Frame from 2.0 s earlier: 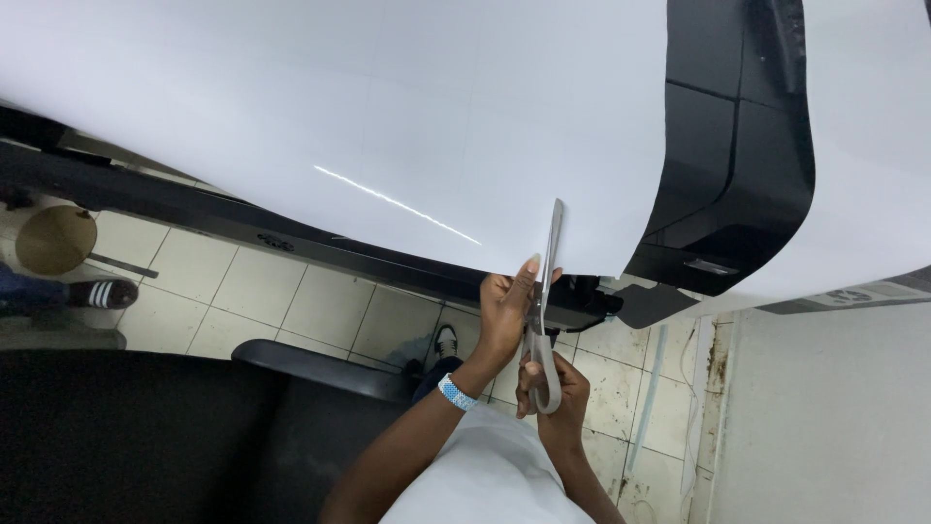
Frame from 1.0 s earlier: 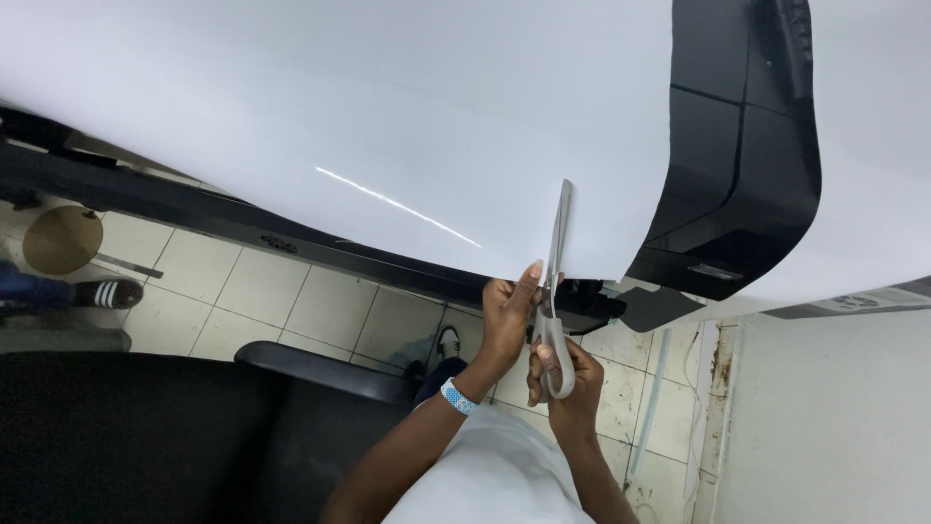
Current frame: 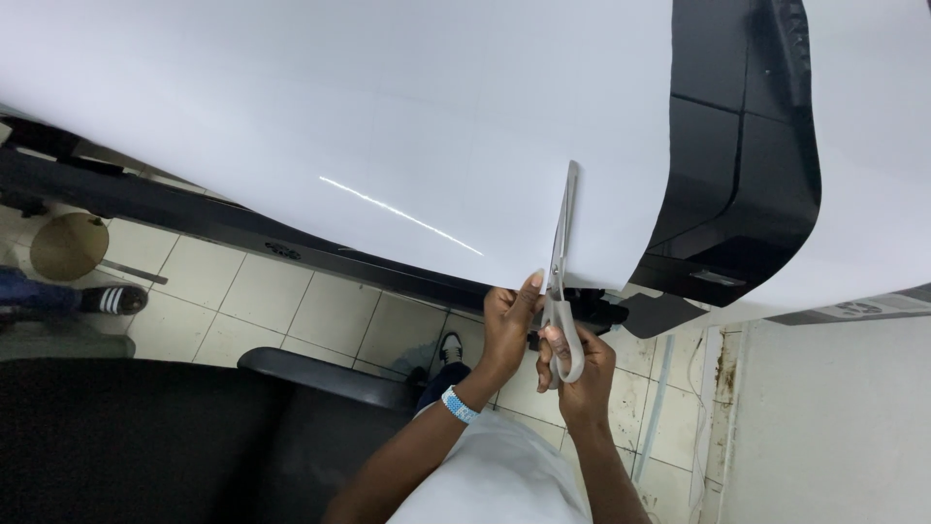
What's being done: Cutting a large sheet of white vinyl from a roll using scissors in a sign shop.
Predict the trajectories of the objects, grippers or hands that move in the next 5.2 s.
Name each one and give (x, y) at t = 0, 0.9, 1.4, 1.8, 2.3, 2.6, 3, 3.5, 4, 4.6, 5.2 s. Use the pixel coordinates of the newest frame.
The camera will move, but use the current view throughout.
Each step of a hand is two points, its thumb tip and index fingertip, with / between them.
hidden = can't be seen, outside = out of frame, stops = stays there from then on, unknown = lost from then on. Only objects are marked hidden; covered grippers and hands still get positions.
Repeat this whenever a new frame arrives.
large gray scissors: (557, 271) (567, 254) (574, 241) (578, 231) (581, 214) (581, 205) (581, 192) (585, 171) (587, 151) (590, 127) (593, 101)
large white vinyl sheet: (383, 111) (380, 105) (379, 102) (378, 103) (374, 95) (375, 95) (373, 91) (375, 87) (371, 85) (371, 80) (370, 69)
left hand: (534, 289)/(539, 299) (537, 287)/(545, 284) (537, 283)/(543, 278) (536, 286)/(542, 280) (535, 289)/(541, 283) (536, 289)/(542, 283) (535, 292)/(540, 286) (538, 290)/(543, 284) (538, 290)/(543, 287) (537, 290)/(540, 282) (546, 277)/(517, 319)
right hand: (549, 328)/(540, 333) (575, 307)/(557, 325) (582, 287)/(565, 309) (586, 277)/(573, 301) (591, 254)/(575, 280) (593, 245)/(578, 271) (591, 227)/(576, 254) (596, 205)/(579, 234) (594, 180)/(580, 212) (597, 152)/(582, 185) (603, 124)/(590, 155)

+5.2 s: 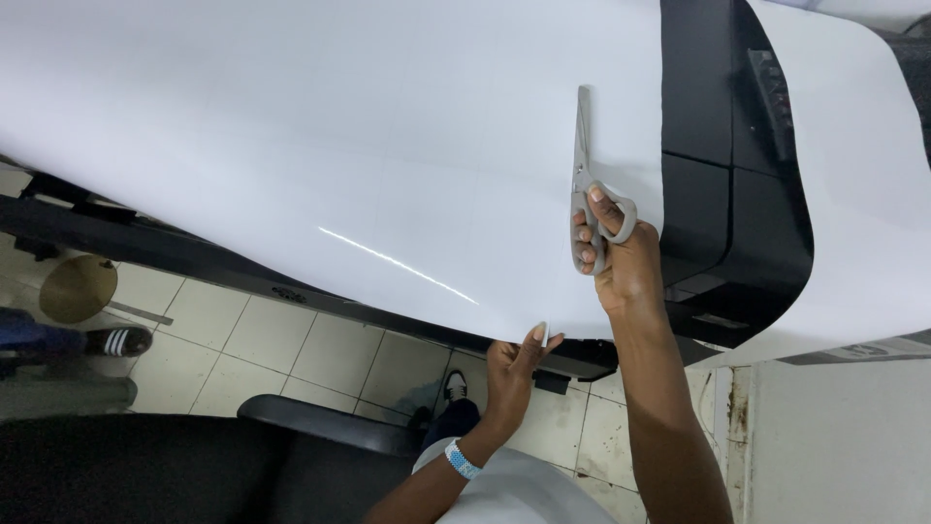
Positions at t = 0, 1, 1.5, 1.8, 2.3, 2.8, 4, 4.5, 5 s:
large gray scissors: (582, 167) (584, 131) (582, 130) (582, 130) (587, 126) (585, 121) (577, 105) (579, 91) (579, 76)
large white vinyl sheet: (372, 140) (369, 134) (374, 124) (378, 120) (390, 82) (381, 60) (382, 45) stops
left hand: (544, 331)/(517, 373) (545, 329)/(515, 371) (553, 348)/(560, 344) (560, 159)/(567, 117) (570, 166)/(577, 139) (566, 175)/(577, 169) stops
right hand: (593, 189)/(582, 215) (593, 144)/(591, 170) (591, 145)/(579, 178) (591, 146)/(578, 176) (602, 147)/(585, 181) (599, 145)/(580, 177) (596, 133)/(574, 158) (596, 114)/(576, 141) (598, 97)/(578, 127)

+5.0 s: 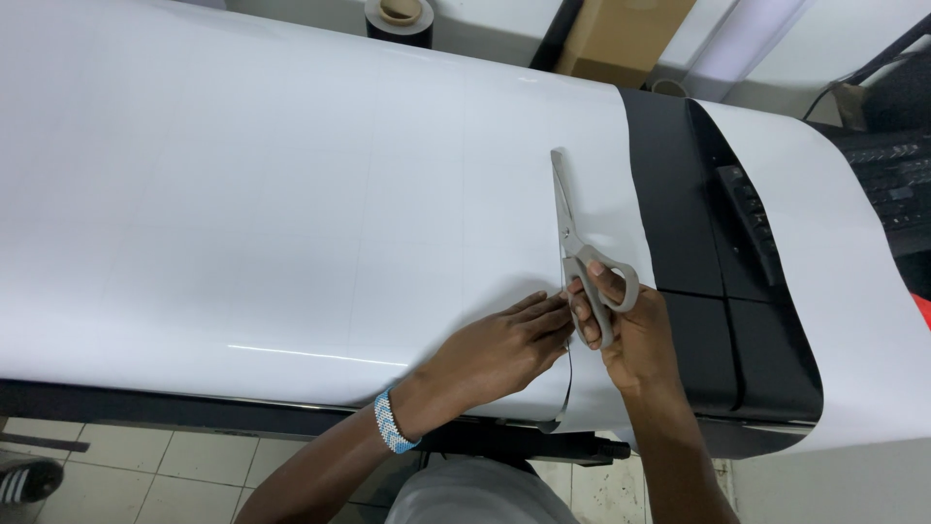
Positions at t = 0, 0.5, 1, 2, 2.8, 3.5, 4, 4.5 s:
large gray scissors: (567, 234) (565, 214) (563, 196) (559, 168) (561, 223) (564, 227) (646, 252) (582, 234)
large white vinyl sheet: (332, 226) (328, 225) (326, 224) (319, 226) (321, 237) (319, 233) (316, 233) (308, 237)
left hand: (567, 346)/(578, 330) (566, 347)/(578, 328) (566, 346)/(575, 327) (569, 348)/(578, 328) (549, 363)/(560, 356) (552, 394)/(569, 356) (529, 336)/(553, 293) (499, 327)/(496, 246)
right hand: (593, 262)/(571, 286) (589, 238)/(568, 264) (586, 218)/(565, 244) (570, 184)/(557, 211) (569, 252)/(548, 274) (573, 255)/(549, 276) (621, 324)/(619, 320) (604, 303)/(604, 278)

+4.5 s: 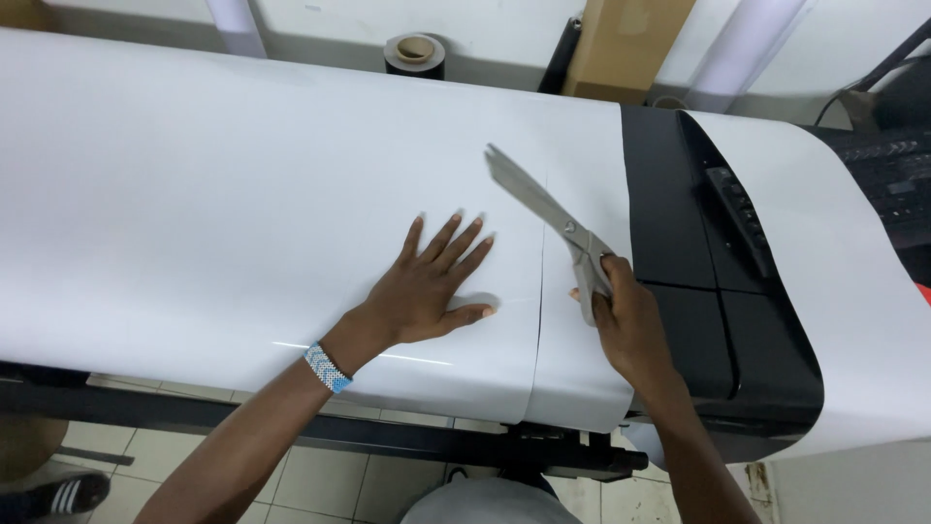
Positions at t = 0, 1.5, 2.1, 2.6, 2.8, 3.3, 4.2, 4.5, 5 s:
large gray scissors: (570, 229) (633, 334) (725, 365) (718, 354) (756, 354) (745, 366) (615, 397) (596, 362) (563, 294)
large white vinyl sheet: (324, 234) (333, 229) (335, 225) (348, 225) (351, 225) (349, 217) (341, 219) stops
left hand: (494, 313)/(492, 243) (537, 344)/(560, 295) (532, 329)/(541, 297) (543, 320)/(530, 315) (536, 355)/(521, 344) (533, 339)/(520, 332) (528, 340)/(536, 328) (526, 337)/(556, 322) (528, 338)/(544, 325)
right hand: (592, 291)/(593, 269) (648, 403)/(619, 413) (634, 415)/(664, 409) (648, 410)/(670, 413) (669, 412)/(698, 413) (715, 437)/(738, 408) (649, 457)/(629, 477) (644, 398)/(612, 454) (594, 329)/(562, 373)

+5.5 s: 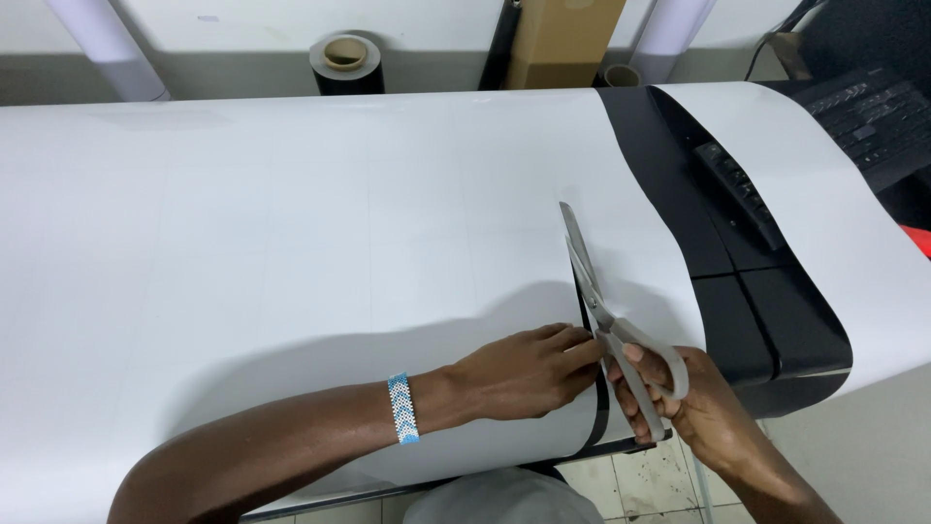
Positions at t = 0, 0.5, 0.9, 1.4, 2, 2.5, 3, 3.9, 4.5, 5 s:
large gray scissors: (594, 303) (591, 294) (586, 292) (583, 289) (583, 284) (582, 276) (579, 266) (573, 239) (568, 224) (564, 208)
left hand: (572, 370)/(586, 371) (578, 374)/(595, 375) (568, 392)/(597, 386) (566, 391)/(590, 390) (567, 391)/(587, 391) (565, 392)/(595, 388) stops
right hand: (629, 344)/(613, 382) (634, 331)/(611, 369) (620, 333)/(599, 367) (615, 328)/(593, 363) (619, 323)/(593, 356) (617, 312)/(591, 342) (615, 300)/(590, 330) (604, 265)/(582, 299) (597, 246)/(578, 284) (590, 227)/(573, 265)

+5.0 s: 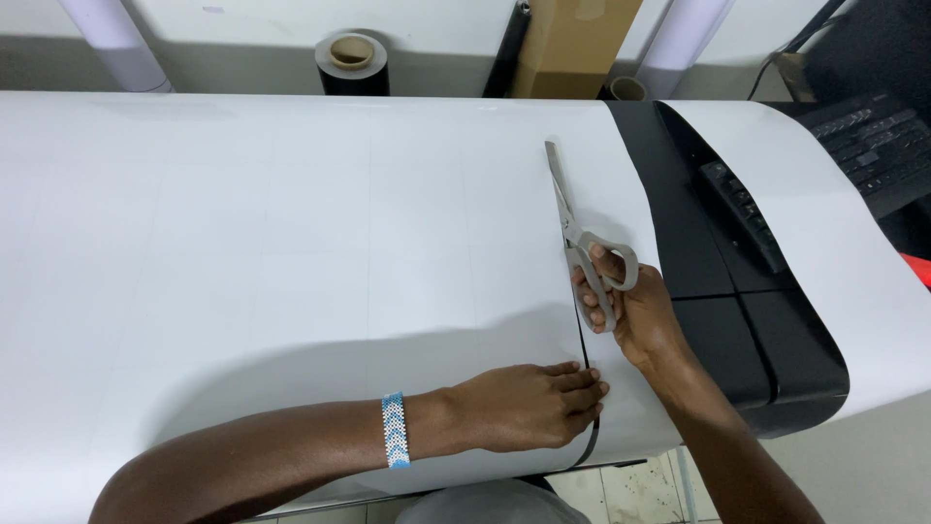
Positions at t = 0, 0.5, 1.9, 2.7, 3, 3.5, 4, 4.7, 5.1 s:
large gray scissors: (569, 224) (565, 211) (571, 282) (566, 273) (564, 267) (563, 257) (562, 246) (558, 227) (558, 219)
left hand: (561, 410)/(599, 404) (566, 410)/(596, 404) (556, 473)/(608, 440) (535, 426)/(590, 427) (540, 426)/(587, 425) (541, 424)/(587, 427) (542, 427)/(587, 426) (543, 429)/(587, 428) (550, 429)/(593, 426)
right hand: (595, 245)/(574, 282) (588, 229)/(571, 266) (596, 314)/(573, 346) (593, 308)/(571, 339) (596, 300)/(571, 332) (595, 286)/(570, 320) (593, 273)/(567, 308) (587, 251)/(564, 287) (585, 240)/(564, 276)

